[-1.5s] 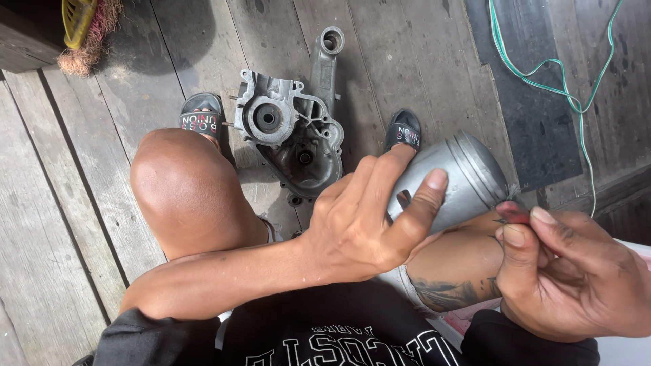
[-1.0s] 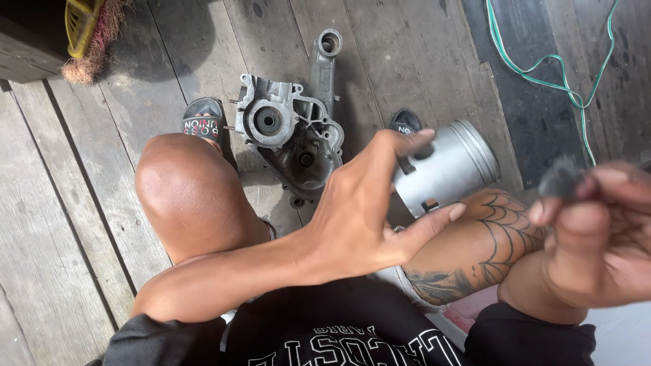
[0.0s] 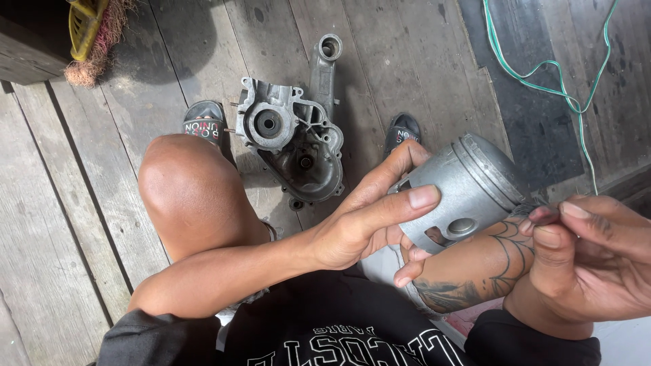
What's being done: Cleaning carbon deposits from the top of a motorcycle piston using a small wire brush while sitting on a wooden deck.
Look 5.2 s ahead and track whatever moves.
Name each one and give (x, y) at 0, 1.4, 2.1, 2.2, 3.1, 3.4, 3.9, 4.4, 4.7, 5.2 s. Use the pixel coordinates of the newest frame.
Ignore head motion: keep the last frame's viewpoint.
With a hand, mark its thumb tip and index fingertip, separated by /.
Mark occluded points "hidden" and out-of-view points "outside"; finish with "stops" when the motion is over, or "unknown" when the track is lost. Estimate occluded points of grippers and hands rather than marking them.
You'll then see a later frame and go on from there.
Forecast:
silver metal piston: (461, 191) (455, 185) (448, 172) (447, 170) (460, 170) (459, 175) (460, 184) (464, 180) (464, 185) (467, 192)
small red-handled wire brush: (542, 215) (531, 214) (532, 209) (525, 199) (550, 195) (547, 203) (550, 212) (542, 210) (553, 221) (546, 226)
left hand: (420, 199)/(429, 188) (450, 237)/(421, 166) (443, 171)/(459, 182) (444, 171)/(458, 170) (420, 172)/(445, 163) (417, 166)/(442, 177) (421, 171)/(449, 187) (417, 164)/(450, 183) (422, 171)/(447, 189) (428, 181)/(458, 189)
right hand: (548, 220)/(580, 214) (525, 219)/(567, 217) (515, 197)/(542, 204) (506, 190)/(543, 191) (555, 205)/(595, 188) (550, 202)/(580, 199) (549, 212)/(588, 209) (537, 213)/(577, 208) (539, 226)/(583, 217) (543, 221)/(573, 219)

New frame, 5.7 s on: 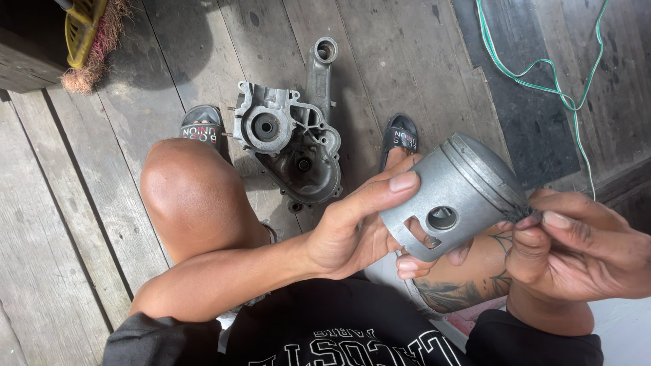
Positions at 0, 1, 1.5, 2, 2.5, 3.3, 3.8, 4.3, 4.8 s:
silver metal piston: (454, 196) (453, 201) (448, 190) (443, 188) (443, 182) (443, 182) (439, 183) (440, 196) (444, 199)
small red-handled wire brush: (529, 219) (523, 222) (517, 214) (509, 216) (507, 215) (474, 207) (442, 225) (480, 207) (444, 245)
left hand: (410, 183)/(461, 194) (407, 191)/(455, 199) (424, 225)/(426, 172) (443, 235)/(416, 163) (444, 208)/(418, 161) (437, 209)/(423, 167) (417, 188)/(415, 179) (416, 194)/(416, 192) (414, 196)/(420, 193)
right hand: (521, 220)/(548, 208) (517, 226)/(545, 219) (514, 218)/(551, 222) (507, 218)/(538, 218) (507, 215)/(534, 223) (475, 219)/(493, 206) (442, 228)/(463, 231) (487, 223)/(485, 201) (450, 259)/(458, 246)

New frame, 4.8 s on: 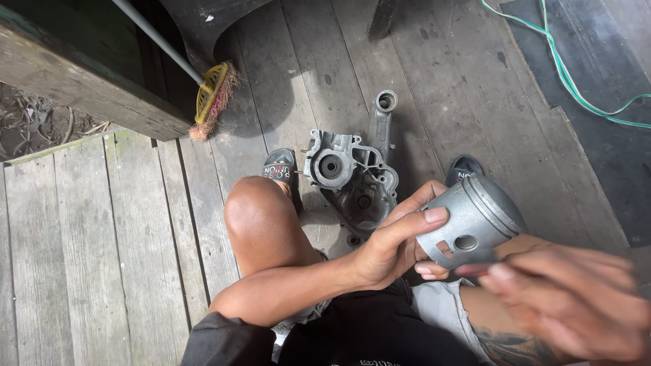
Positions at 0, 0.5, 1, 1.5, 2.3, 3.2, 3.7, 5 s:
silver metal piston: (470, 221) (471, 219) (466, 216) (466, 221) (456, 240) (450, 228) (448, 240) (446, 236)
small red-handled wire brush: (484, 270) (491, 265) (543, 228) (530, 216) (478, 291) (463, 263) (495, 233) (474, 260)
left hand: (439, 216)/(450, 215) (441, 214)/(451, 215) (440, 212)/(460, 207) (440, 212)/(462, 213) (462, 262)/(467, 207) (460, 259)/(453, 199) (466, 268)/(459, 217) (464, 266)/(455, 214)
right hand: (496, 287)/(495, 270) (503, 275)/(508, 265) (545, 244)/(565, 225) (532, 221)/(554, 221) (488, 305)/(489, 294) (477, 281)/(476, 266) (488, 242)/(500, 235) (463, 270)/(476, 260)

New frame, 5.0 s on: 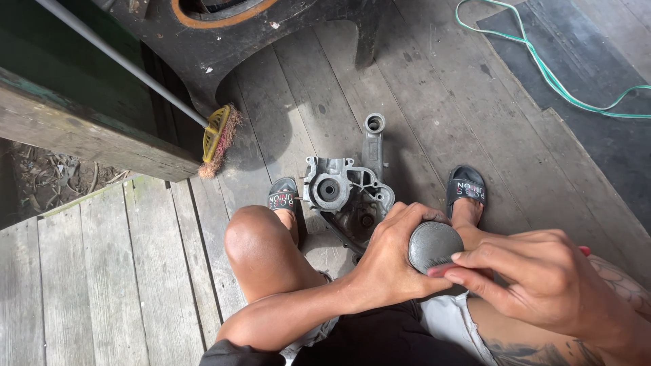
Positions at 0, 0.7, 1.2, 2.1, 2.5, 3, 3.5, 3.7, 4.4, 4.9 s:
small red-handled wire brush: (463, 269) (474, 269) (495, 250) (503, 242) (502, 244) (488, 264) (493, 249) (489, 259) (477, 282) (478, 278)
right hand: (454, 280)/(464, 269) (447, 280)/(470, 264) (467, 260)/(475, 250) (475, 254)/(488, 243) (475, 256)/(483, 241) (461, 277)/(470, 261) (462, 259)/(474, 248) (462, 271)/(468, 260) (454, 300)/(465, 281) (447, 296)/(463, 279)

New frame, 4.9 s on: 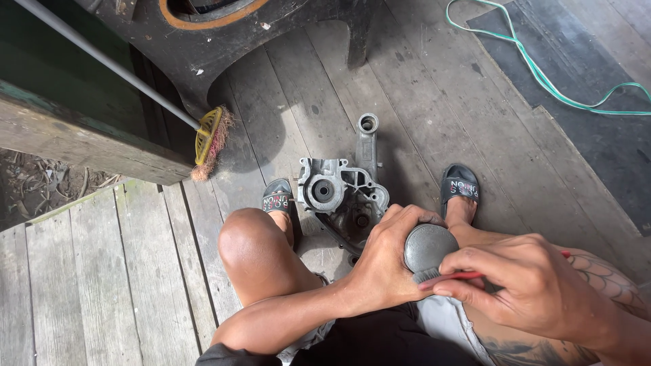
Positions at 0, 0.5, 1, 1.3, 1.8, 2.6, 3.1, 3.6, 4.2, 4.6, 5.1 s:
small red-handled wire brush: (468, 276) (495, 244) (485, 260) (485, 277) (507, 227) (500, 245) (488, 264) (502, 246) (480, 278) (508, 230) (479, 269)
left hand: (450, 283)/(436, 226) (441, 275)/(434, 221) (441, 277)/(437, 225) (445, 278)/(433, 221) (441, 278)/(441, 227) (439, 273)/(435, 223) (442, 274)/(436, 227) (438, 272)/(433, 220) (447, 278)/(433, 223) (440, 277)/(438, 226) (447, 268)/(432, 220)
right hand: (439, 294)/(453, 277) (469, 256)/(474, 239) (452, 274)/(459, 259) (454, 292)/(462, 282) (475, 227)/(487, 211) (469, 252)/(474, 235) (457, 273)/(461, 262) (470, 254)/(476, 239) (446, 291)/(451, 278) (477, 232)/(485, 215) (449, 276)/(457, 264)

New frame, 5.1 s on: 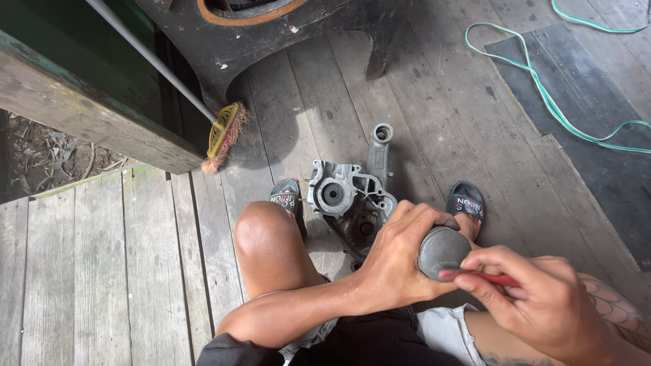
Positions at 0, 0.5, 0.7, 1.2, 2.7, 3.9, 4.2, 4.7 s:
small red-handled wire brush: (493, 279) (517, 251) (507, 256) (512, 252) (489, 277) (497, 268) (515, 244) (484, 286)
left hand: (462, 275)/(451, 227) (451, 274)/(452, 227) (451, 279)/(454, 229) (449, 276)/(450, 223) (460, 277)/(451, 228) (453, 274)/(452, 228) (451, 277)/(453, 226) (454, 281)/(451, 229)
right hand: (462, 284)/(471, 272) (484, 251)/(496, 240) (472, 257)/(486, 242) (477, 257)/(489, 240) (452, 285)/(472, 270) (465, 272)/(481, 264) (478, 241)/(492, 228) (447, 296)/(462, 281)

